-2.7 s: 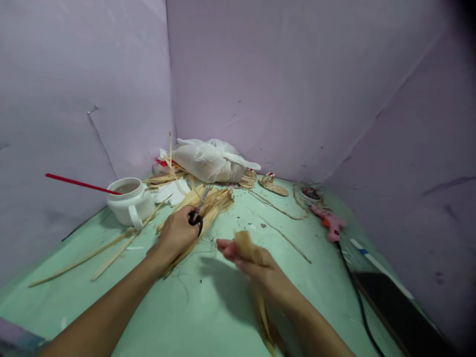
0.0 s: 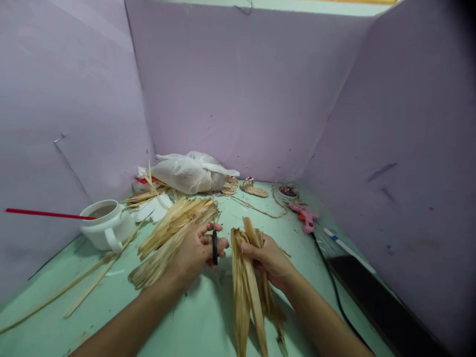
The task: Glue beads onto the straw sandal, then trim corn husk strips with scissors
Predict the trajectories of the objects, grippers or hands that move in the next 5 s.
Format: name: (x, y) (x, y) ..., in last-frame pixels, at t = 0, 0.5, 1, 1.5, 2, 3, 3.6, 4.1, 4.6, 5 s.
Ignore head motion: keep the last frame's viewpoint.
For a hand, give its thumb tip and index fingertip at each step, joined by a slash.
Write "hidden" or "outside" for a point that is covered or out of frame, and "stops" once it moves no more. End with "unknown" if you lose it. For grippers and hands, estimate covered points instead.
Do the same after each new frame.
black-handled scissors: (215, 239) (210, 237) (212, 242) (207, 236) (182, 215) (206, 238) (216, 254) stops
bundle of corn husk strips: (257, 283) (251, 281) (252, 279) (258, 276) (262, 278) (249, 281) (265, 267) (262, 269) stops
wide tapered corn husk: (241, 290) (228, 288) (230, 289) (222, 287) (191, 265) (171, 251) stops
left hand: (230, 239)/(220, 230) (224, 245)/(215, 231) (227, 247)/(217, 236) (220, 244)/(211, 231) (193, 224)/(187, 215) (221, 245)/(212, 229) (216, 267)/(219, 266) (221, 267)/(222, 266) unknown
right hand: (240, 247)/(238, 245) (231, 255)/(230, 244) (229, 246)/(232, 247) (234, 241)/(238, 249) (239, 258)/(246, 252) (227, 257)/(233, 255) (242, 237)/(242, 232) (239, 241)/(242, 238) (237, 244)/(240, 243) (237, 250)/(241, 250)

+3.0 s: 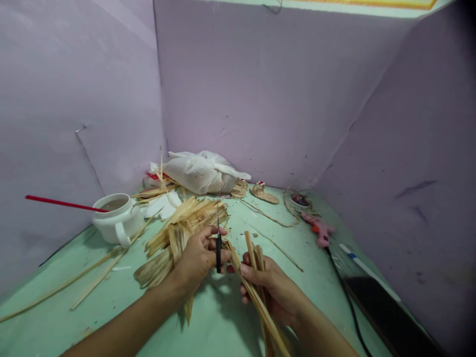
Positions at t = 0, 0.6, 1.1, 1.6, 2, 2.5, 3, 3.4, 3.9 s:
black-handled scissors: (219, 242) (227, 260) (227, 261) (228, 261) (228, 262) (229, 264) (229, 264) (175, 206) (181, 211)
bundle of corn husk strips: (264, 296) (281, 281) (277, 283) (277, 285) (280, 287) (284, 286) (285, 289) (280, 283) (275, 285)
wide tapered corn husk: (181, 253) (181, 253) (181, 253) (181, 253) (181, 253) (181, 253) (181, 253) (183, 266) (191, 278)
left hand: (235, 252)/(224, 233) (228, 275)/(230, 274) (232, 276)/(233, 274) unknown
right hand: (241, 266)/(245, 263) (256, 245)/(255, 239) (253, 249)/(254, 246) (250, 252)/(252, 251) (250, 259)/(254, 259) (255, 258)/(259, 261) (254, 258)/(261, 264) (262, 246)/(274, 260) (260, 240)/(259, 254)

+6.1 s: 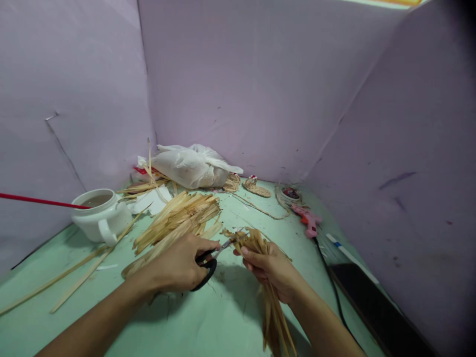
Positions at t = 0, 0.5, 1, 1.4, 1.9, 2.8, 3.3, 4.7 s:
black-handled scissors: hidden (215, 253) (217, 256) (216, 257) (209, 247) (199, 232) (197, 227) (216, 246)
bundle of corn husk strips: (269, 288) (268, 285) (268, 286) (268, 289) (268, 291) (278, 268) (260, 280) (260, 282)
pale corn husk strip: hidden hidden hidden hidden hidden hidden (203, 246) (223, 258)
right hand: (238, 249)/(247, 260) (245, 234)/(251, 256) (242, 241)/(254, 262) (238, 246)/(252, 265) (235, 251)/(251, 268) (271, 234)/(282, 244) (244, 238)/(244, 234) (244, 238)/(249, 245)

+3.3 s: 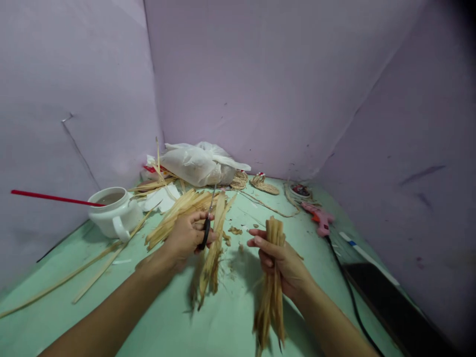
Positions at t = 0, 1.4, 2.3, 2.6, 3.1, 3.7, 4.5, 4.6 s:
black-handled scissors: (207, 224) (226, 243) (231, 254) (231, 250) (227, 253) (224, 250) (233, 256) (234, 254)
bundle of corn husk strips: (272, 278) (272, 280) (269, 287) (275, 282) (286, 274) stops
pale corn husk strip: (213, 243) (234, 255) (239, 275) (262, 268) (273, 265) (271, 264) (262, 249) (264, 251)
left hand: (218, 234)/(213, 219) (231, 260)/(233, 243) (248, 272)/(238, 250) (244, 267)/(238, 253) (224, 263)/(232, 267) (224, 264)/(233, 263) (245, 261)/(241, 261) (249, 261)/(245, 258)
right hand: (255, 236)/(254, 232) (255, 235)/(259, 242) (255, 237)/(257, 240) (257, 238)/(260, 240) (259, 244)/(263, 243) (259, 244)/(262, 242) (278, 233)/(283, 235) (282, 238)/(288, 239)

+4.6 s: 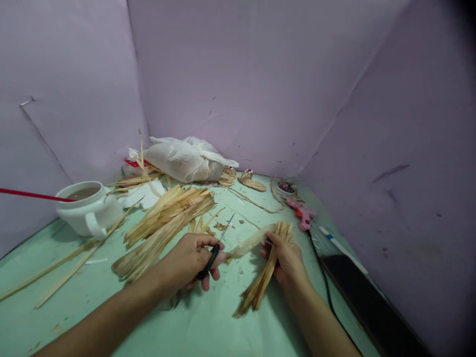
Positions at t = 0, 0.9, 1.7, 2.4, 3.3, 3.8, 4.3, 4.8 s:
black-handled scissors: (216, 250) (193, 276) (209, 290) (213, 296) (180, 235) (166, 209) (167, 207) (159, 200)
bundle of corn husk strips: (269, 268) (285, 303) (284, 310) (281, 311) (342, 285) (258, 228) (234, 222) (270, 222)
pale corn husk strip: (246, 246) (256, 262) (254, 265) (248, 267) hidden hidden hidden hidden
narrow corn husk strip: hidden (206, 226) (206, 226) (206, 226) (206, 226) (206, 226) (202, 227) (224, 191)
left hand: (230, 256)/(227, 254) (183, 297)/(195, 264) (189, 321)/(205, 277) (194, 330)/(212, 282) unknown
right hand: (265, 233)/(270, 234) (286, 266)/(287, 269) (283, 269)/(285, 271) (278, 268)/(281, 268) (329, 244)/(335, 251) (239, 207)/(244, 212) (224, 218)/(223, 224) (250, 204)/(252, 208)

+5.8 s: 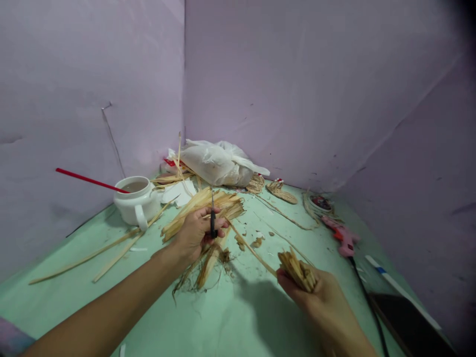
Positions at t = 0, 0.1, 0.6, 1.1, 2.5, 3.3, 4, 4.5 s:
black-handled scissors: (213, 216) (214, 218) (213, 218) (218, 218) (250, 255) (238, 220) (232, 164) (266, 253)
bundle of corn husk strips: (299, 273) (291, 280) (291, 303) (297, 317) (300, 287) (303, 280) (303, 289) hidden
narrow corn husk strip: (251, 251) (248, 253) (242, 259) (235, 277) (277, 247) hidden hidden hidden
short corn husk strip: (206, 270) (206, 270) (206, 270) (206, 270) (206, 270) (206, 270) (247, 194) (286, 283)
left hand: (225, 223)/(218, 212) (226, 223)/(217, 214) (224, 222)/(217, 215) (233, 230)/(225, 213) (249, 270)/(258, 278) (232, 234)/(234, 232) (251, 184)/(244, 160) (259, 264)/(273, 248)
right hand: (277, 276)/(280, 283) (273, 282)/(281, 295) (284, 306)/(282, 314) (285, 316)/(278, 314) (277, 244)/(282, 251) (279, 241)/(287, 248) (278, 243)/(281, 250) unknown

